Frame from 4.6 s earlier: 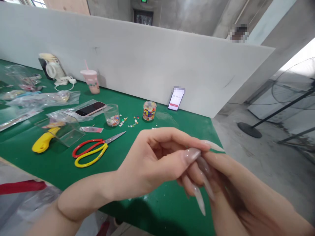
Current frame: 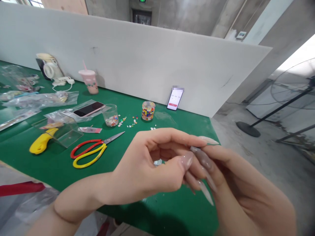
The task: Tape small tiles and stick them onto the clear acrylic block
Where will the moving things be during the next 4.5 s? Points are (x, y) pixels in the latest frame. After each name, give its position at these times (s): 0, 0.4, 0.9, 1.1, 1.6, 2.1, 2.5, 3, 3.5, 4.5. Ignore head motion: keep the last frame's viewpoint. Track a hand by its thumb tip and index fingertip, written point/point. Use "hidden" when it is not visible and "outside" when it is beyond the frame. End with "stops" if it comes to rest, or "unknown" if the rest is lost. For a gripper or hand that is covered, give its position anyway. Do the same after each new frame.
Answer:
small gray mosaic tile: (194, 149) hidden hidden hidden hidden hidden (201, 153) (199, 155) (195, 156) (194, 157)
left hand: (195, 160)/(224, 144) (202, 146)/(201, 151) (193, 138)/(190, 150) (194, 142)/(190, 152) (191, 137)/(184, 159) (196, 139)/(186, 147) (203, 160)/(195, 177) (198, 163)/(192, 179) (193, 165)/(188, 178) (191, 164)/(188, 178)
right hand: (198, 155)/(189, 155) (199, 143)/(188, 146) (193, 144)/(187, 154) (193, 147)/(186, 157) (179, 158)/(176, 148) (205, 147)/(187, 152) (206, 146)/(196, 172) (197, 150)/(201, 179) (197, 152)/(208, 185) (198, 152)/(201, 181)

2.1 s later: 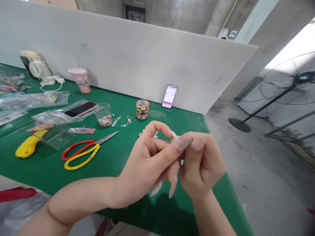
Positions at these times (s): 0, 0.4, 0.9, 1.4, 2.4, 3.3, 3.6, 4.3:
small gray mosaic tile: hidden (189, 148) (187, 150) (184, 151) stops
left hand: (183, 135)/(175, 143) (189, 154)/(183, 171) (186, 157)/(181, 173) (181, 160)/(176, 172) (180, 159)/(177, 173) (179, 160)/(178, 174) (179, 159)/(177, 174) (183, 158)/(173, 173)
right hand: (192, 142)/(175, 147) (192, 140)/(184, 166) (185, 145)/(188, 172) (185, 147)/(195, 177) (186, 147)/(189, 175) (185, 148)/(189, 176) stops

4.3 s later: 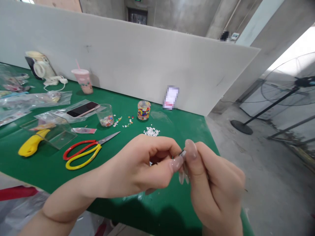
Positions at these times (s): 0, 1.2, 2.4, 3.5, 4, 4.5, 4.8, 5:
left hand: (182, 161)/(173, 175) (171, 162)/(173, 175) (174, 141)/(167, 163) (163, 142)/(164, 163) unknown
right hand: (186, 151)/(190, 180) (185, 149)/(188, 177) (176, 145)/(173, 169) (178, 147)/(169, 170) (192, 173)/(176, 159) (188, 173)/(174, 196) (172, 178)/(168, 192) (171, 177)/(168, 191)

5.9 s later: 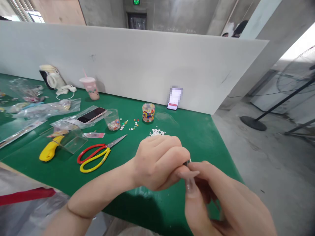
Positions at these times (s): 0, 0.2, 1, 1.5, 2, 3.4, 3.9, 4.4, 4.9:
small gray mosaic tile: (188, 162) (187, 162) (164, 140) hidden hidden hidden hidden hidden hidden
clear acrylic block with tiles: hidden hidden (153, 158) (153, 158) (153, 158) (153, 158) (152, 160) (151, 165) (152, 165)
left hand: (203, 178)/(185, 168) (201, 177)/(187, 169) (161, 128)/(168, 147) (138, 99)/(139, 118) (145, 130)/(142, 136) (150, 142)/(150, 137) (151, 138)/(151, 134) (151, 146)/(149, 142) (148, 145)/(149, 143)
right hand: (192, 179)/(180, 179) (192, 178)/(181, 179) (188, 154)/(184, 162) (157, 130)/(159, 128) (158, 130)/(159, 126) (159, 131)/(158, 128) (160, 132)/(158, 129) (161, 134)/(157, 130) (161, 135)/(157, 132)

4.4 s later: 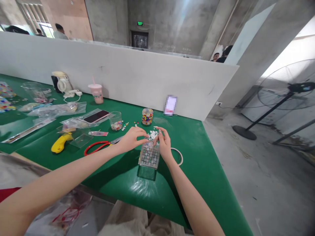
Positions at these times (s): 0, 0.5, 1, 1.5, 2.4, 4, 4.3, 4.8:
left hand: (149, 140)/(148, 138) (147, 139)/(148, 138) (148, 140)/(148, 139) (148, 140)/(148, 139) (149, 138)/(148, 139) (141, 149)/(150, 143) stops

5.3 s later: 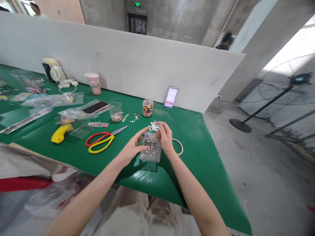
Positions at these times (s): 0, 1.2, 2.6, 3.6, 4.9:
left hand: (150, 148)/(151, 128) (141, 133)/(143, 133) (156, 155)/(145, 129) (146, 153)/(143, 130) (147, 155)/(148, 134)

